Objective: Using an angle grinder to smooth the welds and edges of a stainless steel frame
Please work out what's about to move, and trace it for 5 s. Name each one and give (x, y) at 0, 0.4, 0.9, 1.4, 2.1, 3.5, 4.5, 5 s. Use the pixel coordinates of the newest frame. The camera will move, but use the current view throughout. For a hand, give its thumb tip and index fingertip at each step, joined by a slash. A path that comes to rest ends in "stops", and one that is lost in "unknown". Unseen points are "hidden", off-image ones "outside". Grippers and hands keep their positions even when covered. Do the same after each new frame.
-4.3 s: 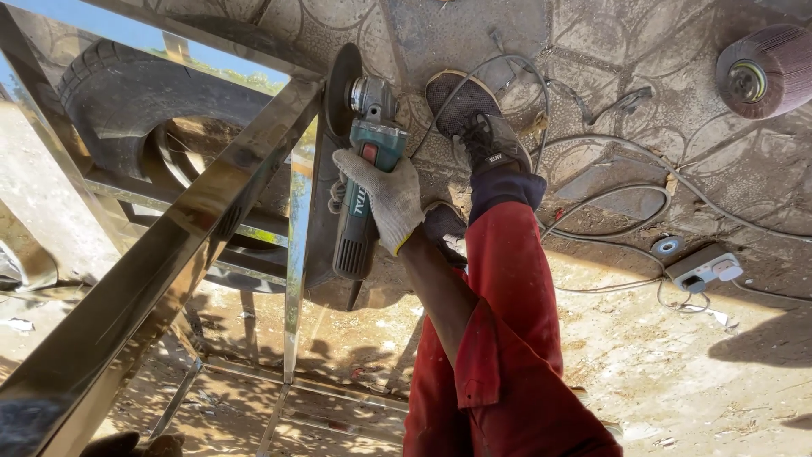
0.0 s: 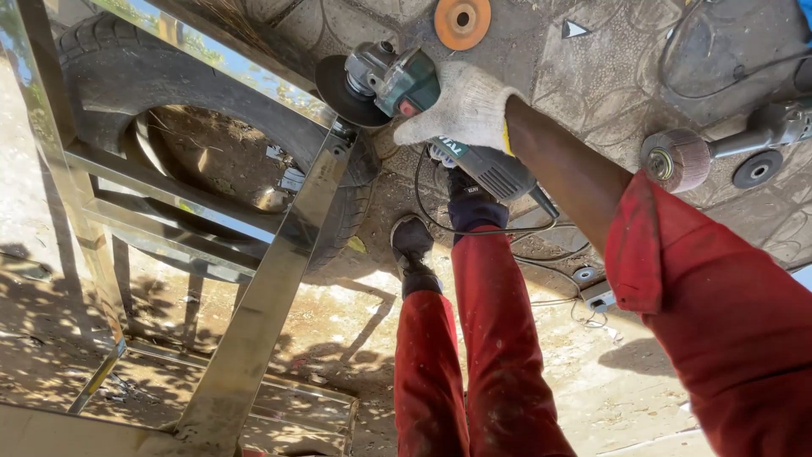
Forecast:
green angle grinder: (434, 117) (426, 120) (508, 212) (493, 318) (478, 372) outside outside outside
stainless steel tube frame: hidden hidden (154, 323) (208, 439) (267, 430) (235, 422) (218, 424) (216, 429)
right hand: (399, 137)/(407, 114) (387, 142)/(395, 115) (476, 215)/(483, 202) (465, 331)/(480, 316) (458, 402)/(469, 366) outside outside outside

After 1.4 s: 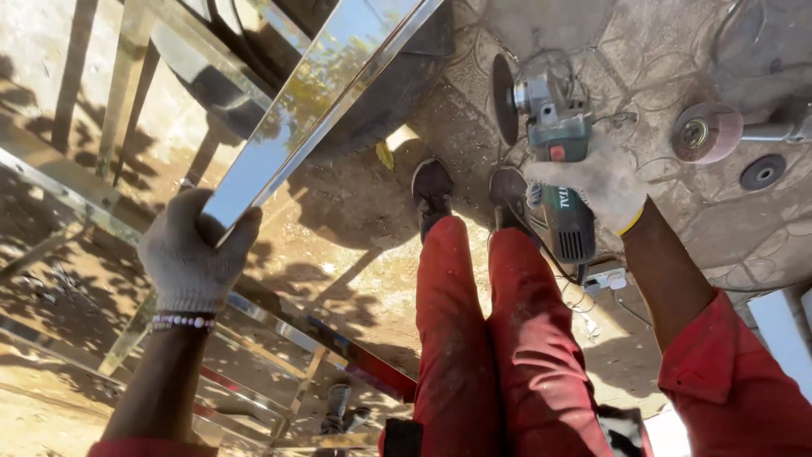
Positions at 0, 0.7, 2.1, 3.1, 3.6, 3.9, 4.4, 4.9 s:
green angle grinder: (558, 163) (508, 249) (419, 370) (251, 326) (83, 225) (60, 207) (86, 224) (82, 201)
stainless steel tube frame: (216, 235) (255, 288) (221, 273) (207, 260) (203, 267) stops
left hand: (251, 213)/(219, 211) (244, 239)/(223, 253) (168, 266)/(201, 280) (161, 267)/(197, 279) stops
right hand: (525, 175)/(541, 165) (479, 278)/(496, 248) (398, 407)/(419, 357) (237, 380)/(286, 316) (120, 290)/(149, 216) (105, 264)/(114, 194) (112, 277)/(134, 208) (125, 259)/(136, 192)

